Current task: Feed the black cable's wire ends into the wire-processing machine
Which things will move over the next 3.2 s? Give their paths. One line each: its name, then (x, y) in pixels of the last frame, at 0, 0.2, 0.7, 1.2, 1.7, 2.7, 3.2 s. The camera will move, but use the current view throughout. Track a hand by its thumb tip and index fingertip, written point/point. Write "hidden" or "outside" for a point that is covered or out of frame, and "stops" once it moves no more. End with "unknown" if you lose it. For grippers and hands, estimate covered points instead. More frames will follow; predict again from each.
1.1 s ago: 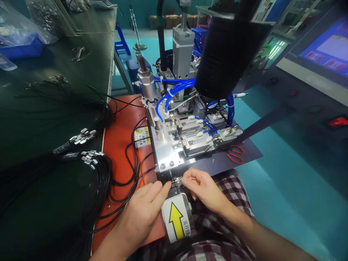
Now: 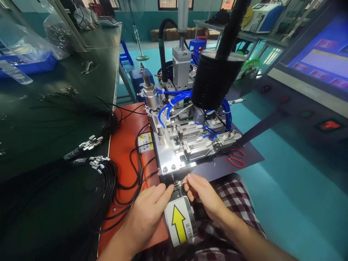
black cable with stripped wire ends: (176, 184) (175, 185) (176, 185) (179, 184) (179, 184) (159, 195) (160, 194)
left hand: (165, 197)/(174, 186) (164, 197)/(173, 186) (165, 196)/(173, 186) (167, 198)/(177, 183) (172, 202)/(179, 185) (149, 239)/(147, 214) (151, 223)/(151, 198)

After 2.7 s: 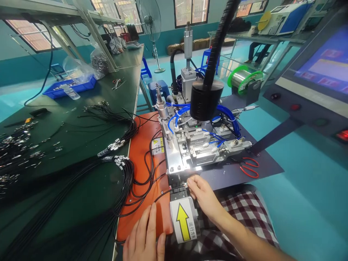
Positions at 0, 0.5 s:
left hand: (157, 230)/(156, 206) (159, 215)/(160, 193)

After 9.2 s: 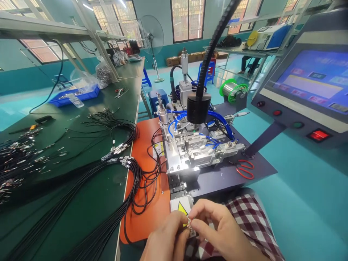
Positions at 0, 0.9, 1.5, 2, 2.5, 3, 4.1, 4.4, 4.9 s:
black cable with stripped wire ends: (188, 223) (187, 208) stops
left hand: (187, 222)/(190, 229) (189, 206)/(190, 195) (189, 206)/(187, 202) (190, 208)/(190, 204) (187, 203)/(185, 216) (191, 208)/(189, 212) (193, 207)/(188, 214) stops
right hand: (190, 218)/(191, 213) (188, 199)/(190, 209) (191, 199)/(191, 210) (192, 201)/(192, 213) (188, 209)/(194, 219) (193, 206)/(195, 215) (192, 205)/(195, 214) (193, 204)/(194, 211) (189, 208)/(193, 214)

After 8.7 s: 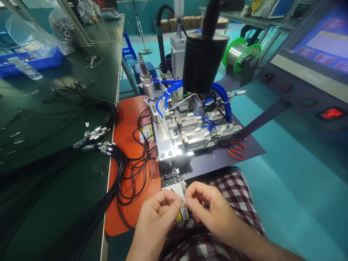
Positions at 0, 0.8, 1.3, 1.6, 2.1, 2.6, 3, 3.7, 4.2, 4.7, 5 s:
black cable with stripped wire ends: (183, 201) (183, 201) (182, 200) (181, 199) (186, 202) (185, 206) (183, 206) (185, 210) (184, 206) (179, 188) (177, 177)
left hand: (185, 198)/(180, 208) (185, 199)/(180, 210) (181, 196)/(178, 207) (180, 197)/(178, 202) (185, 200)/(182, 203) (188, 203)/(183, 210) (185, 204)/(177, 214) (182, 215)/(186, 220) (186, 207)/(182, 212) (175, 190)/(178, 192) (168, 189)/(180, 179)
right hand: (185, 198)/(189, 206) (182, 200)/(187, 204) (182, 199)/(186, 205) (183, 198)/(187, 205) (185, 197)/(191, 206) (188, 203)/(191, 211) (187, 197)/(189, 204) (192, 210)/(193, 221) (186, 200)/(191, 210) (182, 182)/(187, 191) (179, 173)/(184, 181)

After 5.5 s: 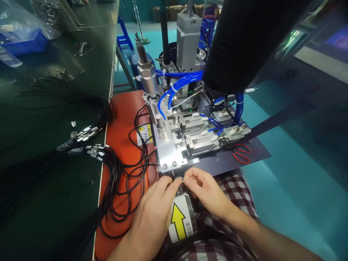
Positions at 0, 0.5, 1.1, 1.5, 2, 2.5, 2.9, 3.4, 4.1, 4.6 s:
black cable with stripped wire ends: (182, 181) (181, 179) (182, 179) (182, 179) (182, 179) (182, 180) (183, 179) (182, 179) (187, 199) (186, 204)
left hand: (170, 193)/(181, 181) (169, 196)/(180, 182) (167, 196)/(181, 181) (169, 197)/(180, 181) (169, 195)/(182, 182) (168, 196)/(182, 181) (169, 196)/(183, 181) (170, 196)/(184, 181) (188, 200)/(186, 204) (190, 201)/(184, 207)
right hand: (183, 177)/(188, 184) (184, 176)/(188, 184) (185, 177)/(188, 185) (185, 176)/(188, 184) (186, 176)/(189, 185) (186, 176)/(189, 185) (187, 177)/(190, 185) (184, 177)/(187, 184) (190, 198)/(192, 205) (183, 207)/(187, 210)

